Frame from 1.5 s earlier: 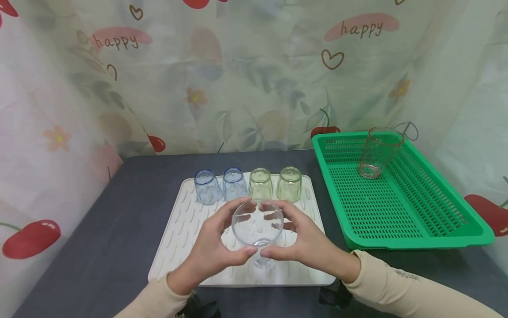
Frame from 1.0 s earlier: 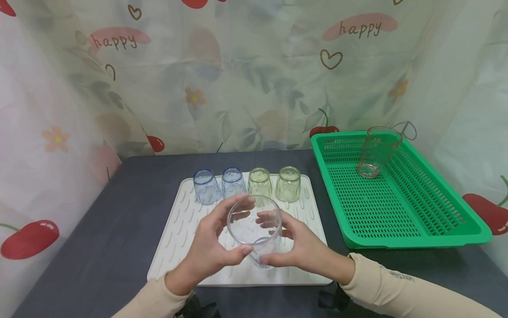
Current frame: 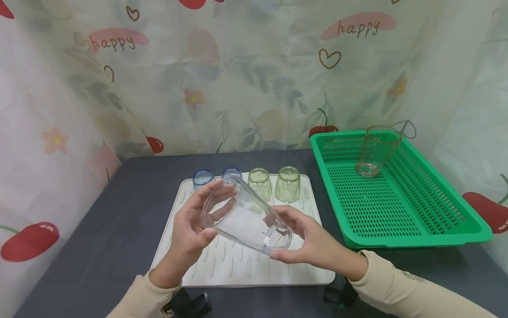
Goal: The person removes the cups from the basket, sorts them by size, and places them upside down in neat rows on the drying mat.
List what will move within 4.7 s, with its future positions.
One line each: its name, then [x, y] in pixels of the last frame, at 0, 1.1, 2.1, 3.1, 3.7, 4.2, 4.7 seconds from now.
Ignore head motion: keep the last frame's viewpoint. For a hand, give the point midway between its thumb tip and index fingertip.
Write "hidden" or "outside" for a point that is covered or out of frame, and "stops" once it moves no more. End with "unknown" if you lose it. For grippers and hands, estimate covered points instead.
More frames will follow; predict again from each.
tall clear cup: [246, 216] [268, 221] [232, 220] [223, 221] stops
left hand: [223, 201] [229, 216] [207, 248] [205, 251] unknown
right hand: [269, 228] [276, 199] [234, 204] [221, 203] stops

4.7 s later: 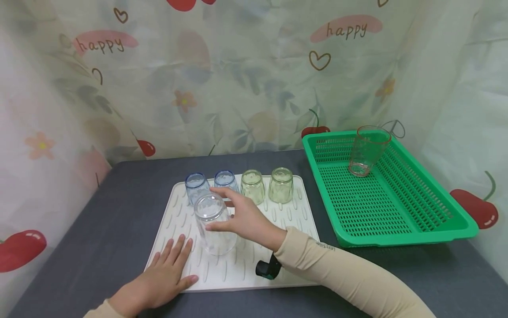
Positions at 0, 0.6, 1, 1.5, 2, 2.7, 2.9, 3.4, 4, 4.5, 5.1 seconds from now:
tall pink translucent cup: [368, 151] [368, 151] [368, 151] [368, 151] [368, 151] [368, 151] [368, 151] [368, 151] [368, 151] [366, 151] [360, 135]
right hand: [210, 206] [211, 203] [229, 173] [310, 99] [370, 95] [376, 120] [376, 123] [374, 130] [371, 133] [367, 131] [367, 117]

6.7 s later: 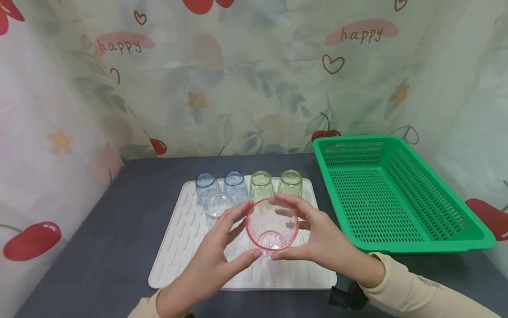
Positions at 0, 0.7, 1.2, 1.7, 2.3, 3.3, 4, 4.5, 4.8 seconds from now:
tall pink translucent cup: [271, 228] [268, 237] [264, 234] [259, 229] [255, 220] [292, 219] [279, 217] [273, 222] [271, 224]
left hand: [257, 223] [262, 231] [257, 227] [249, 222] [228, 213] [224, 218] [204, 215] [207, 231] [211, 244]
right hand: [272, 220] [267, 230] [267, 232] [267, 242] [281, 230] [298, 197] [281, 199] [272, 204] [269, 205]

